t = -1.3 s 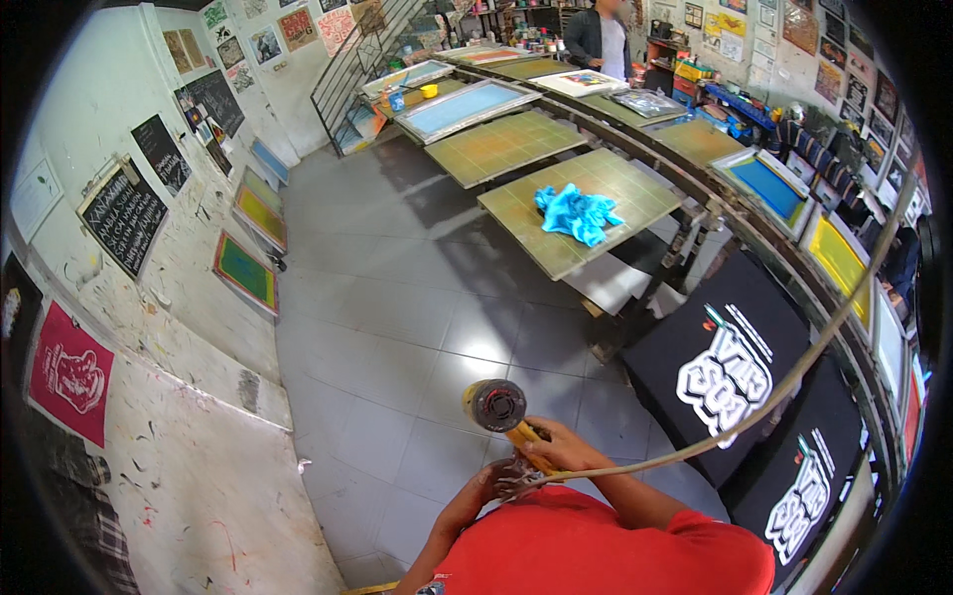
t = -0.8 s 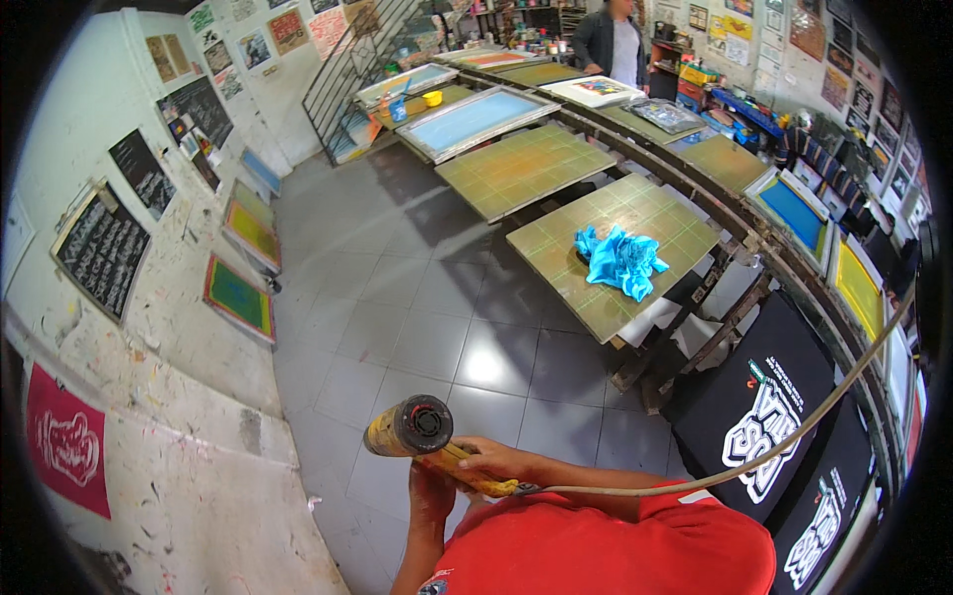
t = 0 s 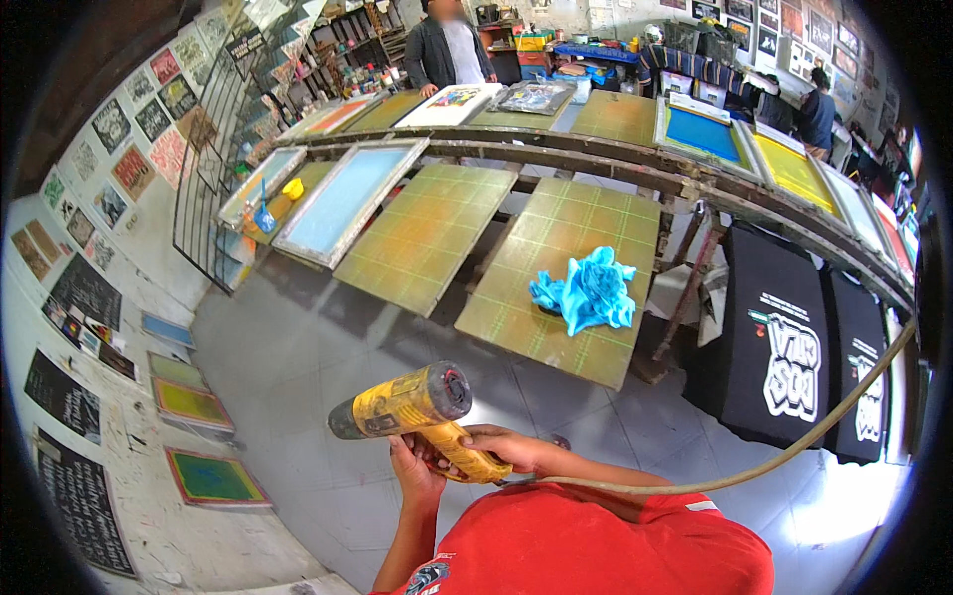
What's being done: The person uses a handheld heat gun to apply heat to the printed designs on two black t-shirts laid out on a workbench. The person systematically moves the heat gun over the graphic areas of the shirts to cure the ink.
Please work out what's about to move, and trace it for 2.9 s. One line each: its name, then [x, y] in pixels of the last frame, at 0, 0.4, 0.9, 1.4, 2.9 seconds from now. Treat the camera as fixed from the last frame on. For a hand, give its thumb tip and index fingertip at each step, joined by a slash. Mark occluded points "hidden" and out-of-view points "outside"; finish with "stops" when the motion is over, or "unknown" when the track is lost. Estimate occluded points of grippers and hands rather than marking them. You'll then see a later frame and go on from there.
yellow heat gun with cord: [410, 408] [401, 302] [443, 214] [506, 209] [555, 232]
left hand: [385, 435]/[414, 440] [381, 319]/[382, 337] [434, 222]/[430, 226] [501, 216]/[491, 216] [543, 236]/[535, 225]
right hand: [462, 441]/[442, 440] [509, 342]/[489, 354] [567, 335]/[527, 344] [550, 347]/[516, 341] [562, 362]/[563, 355]

